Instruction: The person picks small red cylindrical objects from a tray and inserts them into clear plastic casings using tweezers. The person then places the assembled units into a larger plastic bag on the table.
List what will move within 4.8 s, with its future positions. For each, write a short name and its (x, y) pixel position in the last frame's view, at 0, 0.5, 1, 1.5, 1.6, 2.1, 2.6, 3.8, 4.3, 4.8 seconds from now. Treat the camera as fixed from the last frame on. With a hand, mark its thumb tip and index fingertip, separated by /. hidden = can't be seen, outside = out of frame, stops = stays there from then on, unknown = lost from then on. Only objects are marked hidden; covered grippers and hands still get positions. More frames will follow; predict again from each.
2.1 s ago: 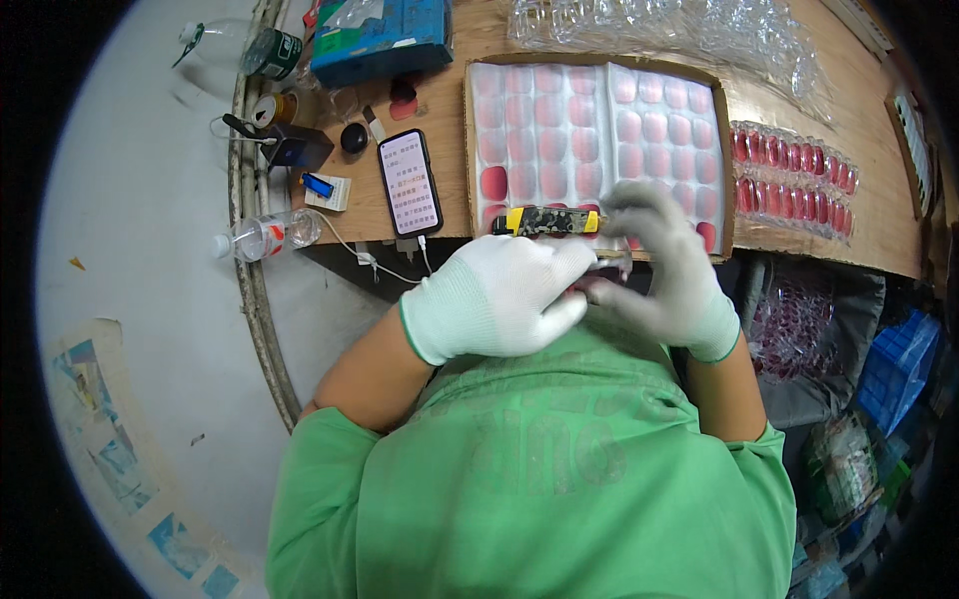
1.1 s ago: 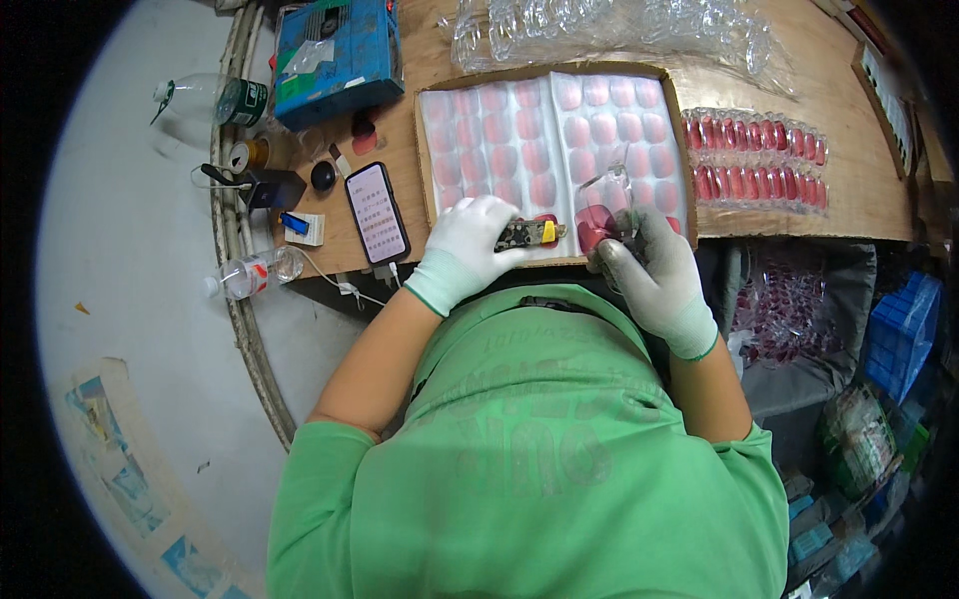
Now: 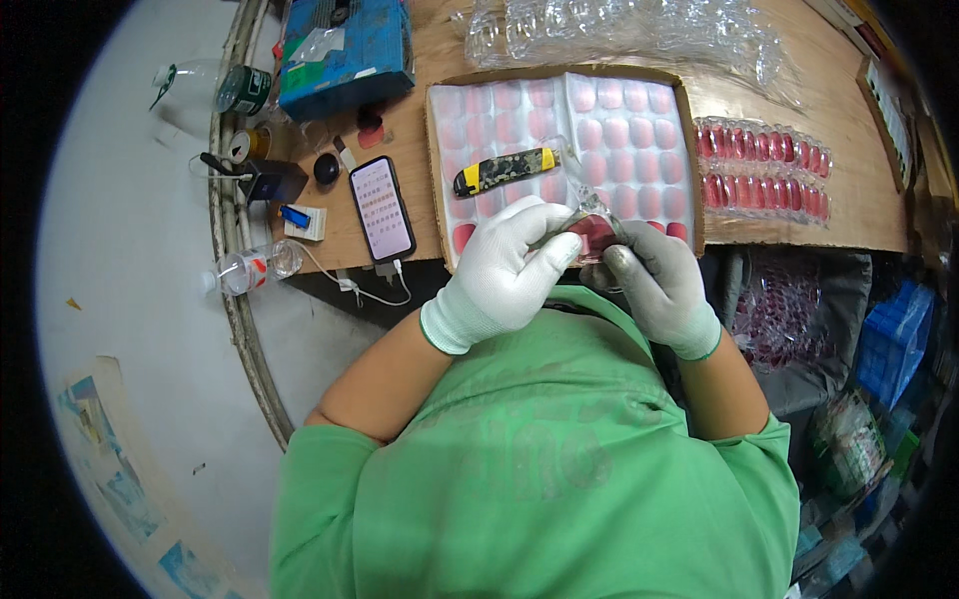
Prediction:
clear plastic glasses frame: (596, 256) (607, 264) (615, 290) (604, 286) (606, 290) (623, 265) (747, 211) hidden hidden hidden
clear plastic glasses frame: hidden hidden hidden hidden hidden hidden hidden (567, 217) (537, 217) (579, 238)
red tinted lens: (590, 235) (604, 243) (615, 278) (604, 270) (607, 277) (615, 262) (758, 205) hidden hidden hidden
red tinted lens: (601, 237) (601, 237) (601, 237) (601, 237) (601, 237) (601, 237) (601, 237) (603, 237) (621, 239) (600, 230)
left hand: (578, 244)/(584, 230) (579, 250)/(586, 232) (591, 294)/(591, 281) (582, 279)/(581, 266) (581, 292)/(577, 282) (593, 272)/(592, 254) (507, 49)/(469, 31) (557, 233)/(563, 206) (535, 237)/(546, 216) (578, 253)/(583, 250)
right hand: (615, 253)/(596, 246) (620, 263)/(598, 262) (632, 283)/(610, 279) (617, 286)/(593, 269) (616, 296)/(589, 280) (616, 284)/(615, 262) (756, 219)/(758, 210) (605, 246)/(614, 228) (630, 246)/(633, 229) (619, 234)/(615, 220)

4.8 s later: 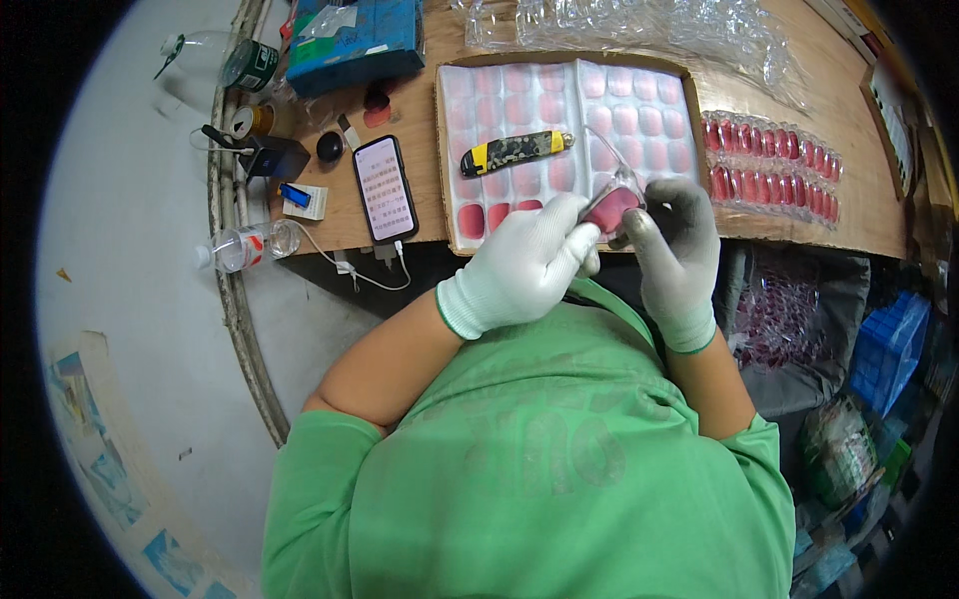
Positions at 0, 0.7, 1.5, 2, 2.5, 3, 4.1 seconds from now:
clear plastic glasses frame: (589, 219) (574, 227) (589, 253) (672, 230) (629, 227) (618, 241) (673, 246)
red tinted lens: (611, 210) (595, 215) (605, 255) (672, 238) (627, 236) (614, 264) hidden
red tinted lens: (562, 214) (562, 214) (562, 214) (560, 212) (615, 198) (621, 222) (654, 238)
left hand: (588, 233)/(592, 231) (574, 233)/(570, 224) (575, 272)/(579, 250) (559, 224)/(546, 194) (620, 210)/(612, 192) (610, 225)/(618, 219) (642, 245)/(642, 227)
right hand: (630, 215)/(626, 201) (610, 218)/(602, 234) (600, 268)/(633, 218) (674, 257)/(672, 216) (632, 246)/(632, 193) (633, 240)/(608, 234) (658, 257)/(662, 245)

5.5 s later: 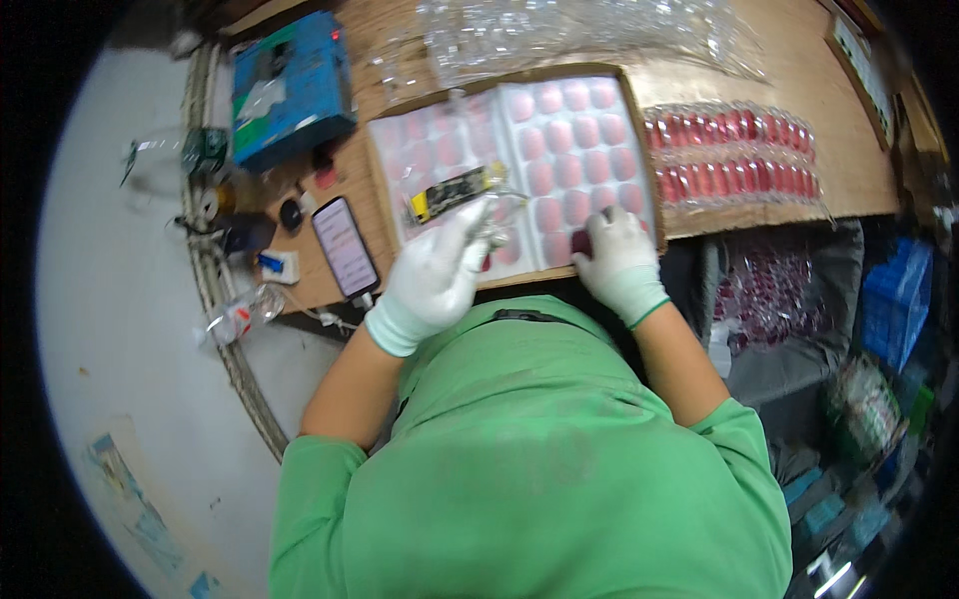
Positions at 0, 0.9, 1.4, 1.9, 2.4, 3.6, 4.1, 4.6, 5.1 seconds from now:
clear plastic glasses frame: (477, 222) (521, 258) (497, 272) (512, 272) (511, 274) (545, 327) (592, 269) (537, 286) (535, 287)
red tinted lens: (581, 243) (541, 252) (515, 263) (530, 261) (529, 266) (549, 335) (589, 295) (545, 323) hidden
red tinted lens: (458, 265) (458, 265) (458, 265) (458, 265) (458, 265) hidden (475, 255) (511, 270) (516, 277)
left hand: (476, 242)/(493, 201) (518, 272)/(530, 260) (498, 290)/(509, 282) (506, 287)/(515, 279) (507, 288)/(514, 282) (499, 287)/(508, 268) (492, 257)/(479, 242) (497, 270)/(502, 251) (511, 282)/(522, 268)
right hand: (581, 254)/(595, 235) (569, 255)/(569, 235) (541, 266)/(531, 269) (547, 260)/(542, 266) (546, 272)/(546, 278) (574, 337)/(591, 328) (592, 305)/(584, 228) (535, 291)/(521, 288) (549, 284)/(533, 282)

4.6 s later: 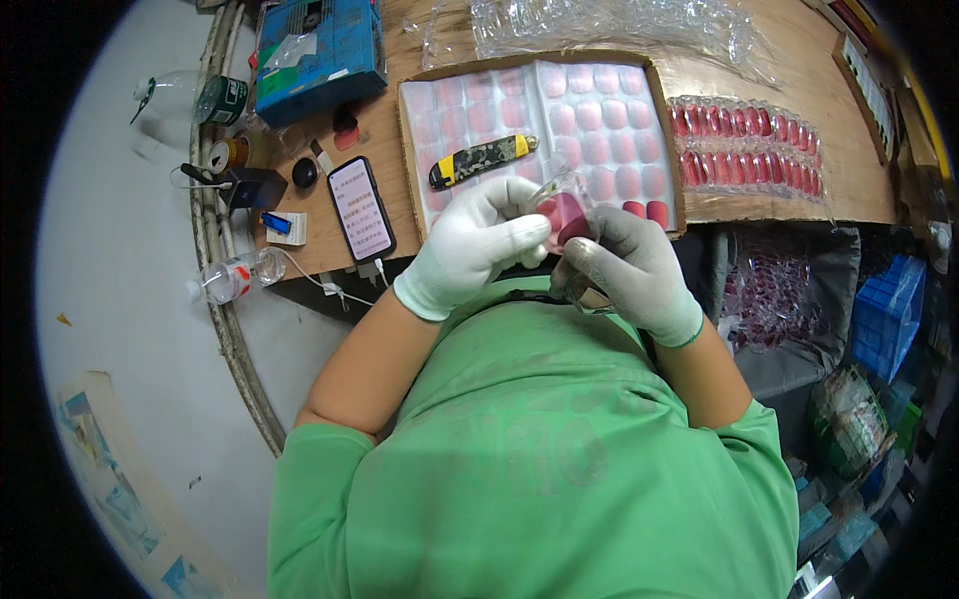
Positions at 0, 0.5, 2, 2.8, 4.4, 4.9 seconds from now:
clear plastic glasses frame: (577, 244) (575, 246) (603, 252) (816, 171) hidden hidden
red tinted lens: (562, 219) (566, 227) (583, 243) (818, 160) hidden hidden
left hand: (540, 224)/(544, 207) (554, 235)/(563, 226) (563, 258)/(563, 234) (556, 198)/(564, 180) (431, 46)/(406, 42) (434, 61)/(435, 65)
right hand: (576, 249)/(559, 248) (589, 244)/(570, 243) (593, 273)/(594, 258) (814, 163)/(820, 170) (665, 203)/(672, 193) (623, 225)/(631, 215)

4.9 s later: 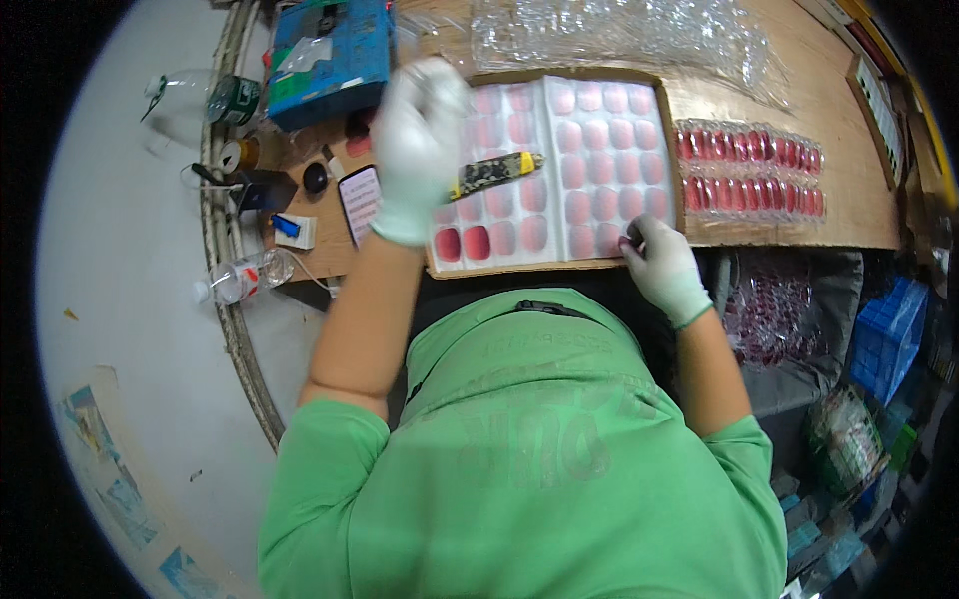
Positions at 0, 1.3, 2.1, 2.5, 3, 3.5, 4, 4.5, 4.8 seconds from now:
clear plastic glasses frame: (430, 72) (568, 251) (544, 256) (537, 264) (533, 266) (543, 275) (557, 271) (532, 281) (535, 339)
red tinted lens: (632, 240) (590, 250) (567, 248) (558, 255) (553, 257) (566, 271) (574, 272) (545, 279) (533, 346)
left hand: (447, 79)/(447, 81) (562, 267)/(566, 257) (549, 263)/(553, 261) (538, 276)/(544, 274) (535, 273)/(534, 277) (544, 291)/(552, 280) (551, 294)/(557, 269) (519, 299)/(527, 270) (498, 314)/(499, 304)
right hand: (628, 245)/(636, 235) (612, 257)/(619, 227) (584, 252)/(573, 255) (579, 263)/(565, 266) (573, 263)/(567, 267) (574, 293)/(574, 283) (577, 293)/(578, 276) (542, 299)/(556, 266) (550, 351)/(560, 332)

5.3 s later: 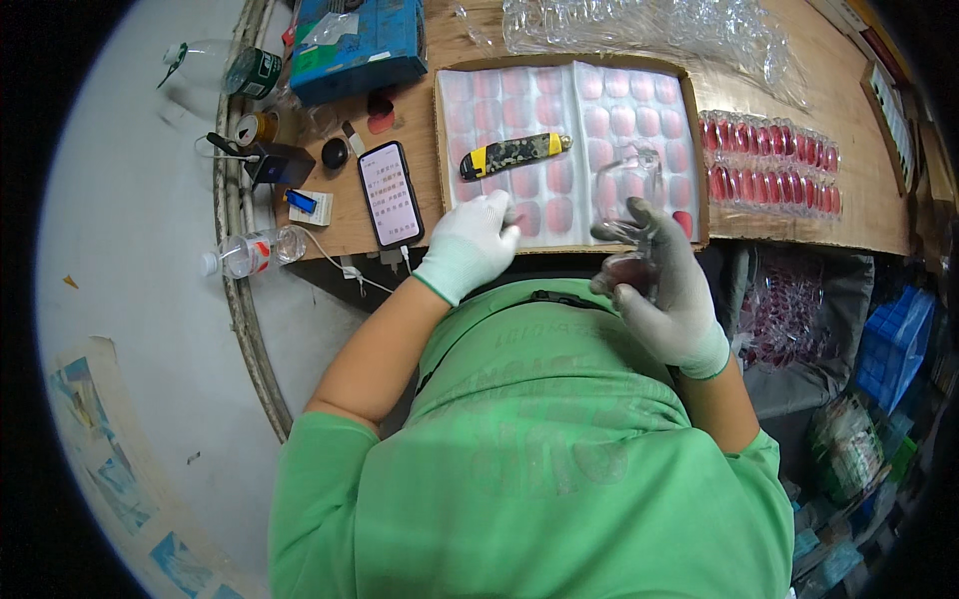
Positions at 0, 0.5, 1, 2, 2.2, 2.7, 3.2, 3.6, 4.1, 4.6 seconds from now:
clear plastic glasses frame: (634, 240) (607, 261) (604, 270) (626, 258) (730, 216) (838, 189) hidden hidden hidden hidden
clear plastic glasses frame: hidden hidden hidden hidden hidden (436, 18) (559, 177) (576, 220) (613, 259) (596, 242)
red tinted lens: (506, 222) (592, 239) (600, 252) (614, 243) (726, 205) hidden hidden hidden hidden hidden
red tinted lens: (682, 225) (682, 225) (682, 225) (682, 225) (682, 225) (682, 225) (676, 227) (675, 219) (653, 224) (623, 231)
left hand: (520, 236)/(506, 220) (579, 245)/(572, 219) (586, 257)/(592, 250) (602, 265)/(608, 240) (575, 160)/(572, 129) (451, 16)/(447, 14) (571, 189)/(571, 167) (571, 238)/(582, 208) (599, 275)/(609, 266) (586, 259)/(598, 252)
right hand: (626, 283)/(629, 207) (602, 275)/(592, 242) (616, 271)/(591, 260) (637, 272)/(637, 252) (741, 237)/(740, 223) (847, 178)/(847, 185) (676, 242)/(688, 232) (677, 236)/(682, 228) (620, 258)/(619, 237) (610, 253)/(609, 235)

